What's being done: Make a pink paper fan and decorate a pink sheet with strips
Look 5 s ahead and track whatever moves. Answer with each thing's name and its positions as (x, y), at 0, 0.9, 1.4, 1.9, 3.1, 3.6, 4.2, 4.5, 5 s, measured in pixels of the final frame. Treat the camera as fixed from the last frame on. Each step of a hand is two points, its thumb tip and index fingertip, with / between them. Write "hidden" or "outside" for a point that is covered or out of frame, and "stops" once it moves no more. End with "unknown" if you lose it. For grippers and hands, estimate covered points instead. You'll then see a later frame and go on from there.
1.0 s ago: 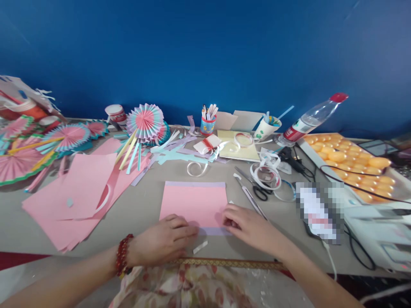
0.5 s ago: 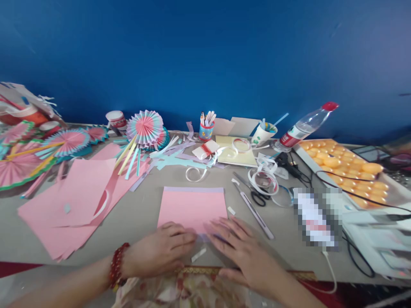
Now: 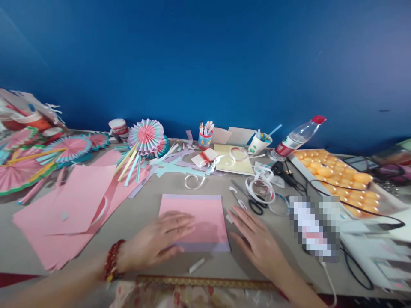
pink paper sheet with purple borders: (192, 222) (192, 222) (189, 223) (181, 218) (169, 219) (168, 203) (188, 223) (188, 218) (188, 218)
black-handled scissors: (251, 201) (251, 201) (250, 202) hidden (240, 226) (249, 218) (254, 215) (252, 212) (255, 208)
left hand: (180, 251)/(196, 228) (188, 259)/(197, 236) (182, 254)/(183, 247) (161, 193)/(158, 196) (160, 192)/(159, 193) (150, 188)/(151, 189) (188, 257)/(191, 244) (183, 239)/(189, 206) (184, 235)/(192, 206)
right hand: (232, 234)/(227, 213) (261, 209)/(257, 205) (258, 208)/(259, 213) unknown

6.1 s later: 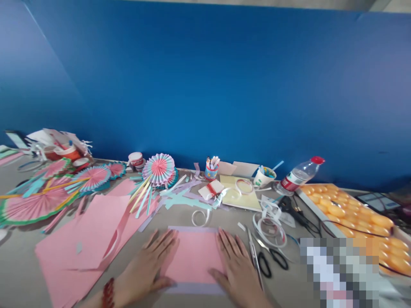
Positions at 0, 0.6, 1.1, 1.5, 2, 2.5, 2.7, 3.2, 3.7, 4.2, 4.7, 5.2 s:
light blue paper strip: hidden (200, 205) (206, 198) (209, 232) (195, 239) (194, 240) (194, 241) (192, 236) (191, 235) (192, 234) (188, 201) (183, 200)
left hand: (171, 282)/(179, 241) (201, 205)/(202, 203) (200, 198)/(202, 198) (201, 230)/(208, 228) (173, 233)/(174, 236) (172, 235)/(173, 236) (172, 235)/(172, 239) (168, 232)/(170, 233) (166, 232)/(170, 231) (166, 232)/(170, 231) (169, 204)/(171, 204) (169, 203)/(171, 205)
right hand: (213, 270)/(217, 236) (213, 269)/(216, 235) (214, 270)/(215, 237) (217, 245)/(216, 231) (219, 239)/(220, 248) (217, 239)/(216, 247) (216, 239)/(216, 247) (217, 238)/(217, 246) (216, 236)/(217, 242) (216, 235)/(217, 241) (216, 216)/(217, 221) (264, 234)/(263, 234)

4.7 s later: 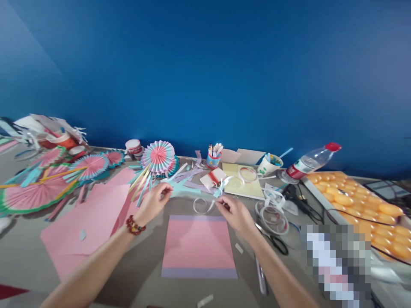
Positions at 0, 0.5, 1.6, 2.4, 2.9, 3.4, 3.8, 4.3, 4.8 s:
roll of white double-sided tape: (275, 221) (273, 216) (219, 215) (214, 220) (235, 232) (240, 230) (236, 222) (238, 218) (238, 217)
left hand: (170, 193)/(172, 193) (170, 192)/(172, 193) (210, 225)/(213, 225) (202, 231)/(203, 235) (171, 218)/(168, 223) (171, 224)/(169, 229) (167, 220)/(168, 223) stops
right hand: (219, 205)/(220, 210) (266, 222)/(266, 221) (226, 232)/(224, 232) (216, 235)/(218, 238) (234, 238)/(238, 243) (239, 233)/(240, 238) (233, 226)/(233, 231) (231, 221)/(233, 226) (231, 221)/(232, 225)

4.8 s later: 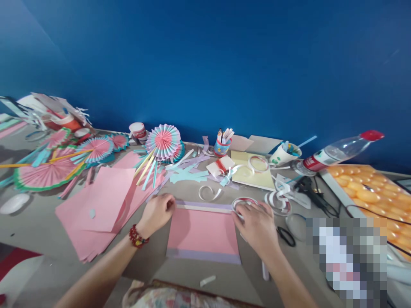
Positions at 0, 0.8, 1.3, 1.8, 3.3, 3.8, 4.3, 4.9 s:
roll of white double-sided tape: (246, 207) (246, 206) (246, 204) (247, 204) (252, 201) stops

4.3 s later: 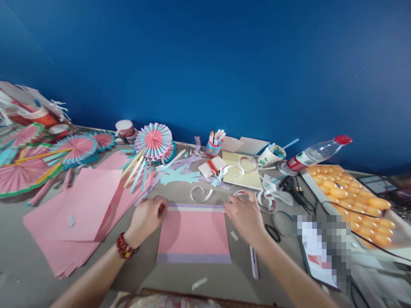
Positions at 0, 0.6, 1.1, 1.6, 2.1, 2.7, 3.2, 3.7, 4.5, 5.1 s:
roll of white double-sided tape: (241, 200) (241, 200) (241, 200) (241, 200) (241, 200) (241, 199) (243, 199) (242, 204) (242, 206) (250, 211)
left hand: (163, 207)/(164, 210) (162, 207)/(164, 210) (162, 207)/(164, 210) (162, 207)/(164, 210) (161, 207)/(162, 207) (162, 218)/(168, 210) (215, 221)/(220, 219) (212, 220)/(217, 219) (212, 223)/(222, 217) (212, 224)/(221, 218)
right hand: (230, 206)/(229, 212) (230, 205)/(229, 212) (230, 205)/(228, 212) (229, 205)/(227, 211) (228, 206)/(227, 211) (229, 205)/(227, 210) (229, 205)/(226, 210) (232, 210)/(228, 213) (232, 214)/(227, 216) (244, 217)/(236, 216)

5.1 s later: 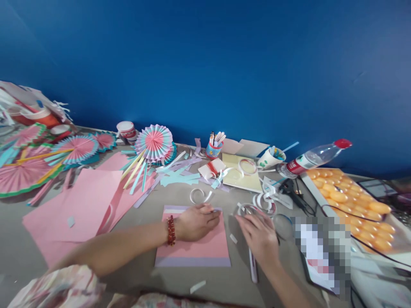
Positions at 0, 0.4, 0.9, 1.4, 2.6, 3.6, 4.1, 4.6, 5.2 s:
roll of white double-sided tape: (249, 214) (250, 231) (238, 241) (212, 265) (251, 250) (247, 248) stops
left hand: (211, 226)/(220, 220) (214, 231)/(220, 225) (225, 230)/(222, 231) (199, 244)/(197, 250) (158, 244)/(154, 252) (154, 252)/(153, 260) (154, 253)/(153, 260) (154, 254)/(155, 260) (152, 255)/(155, 259)
right hand: (243, 220)/(235, 218) (251, 232)/(243, 226) (239, 240)/(227, 235) (222, 265)/(209, 246) (247, 256)/(245, 255) (236, 259)/(234, 260) stops

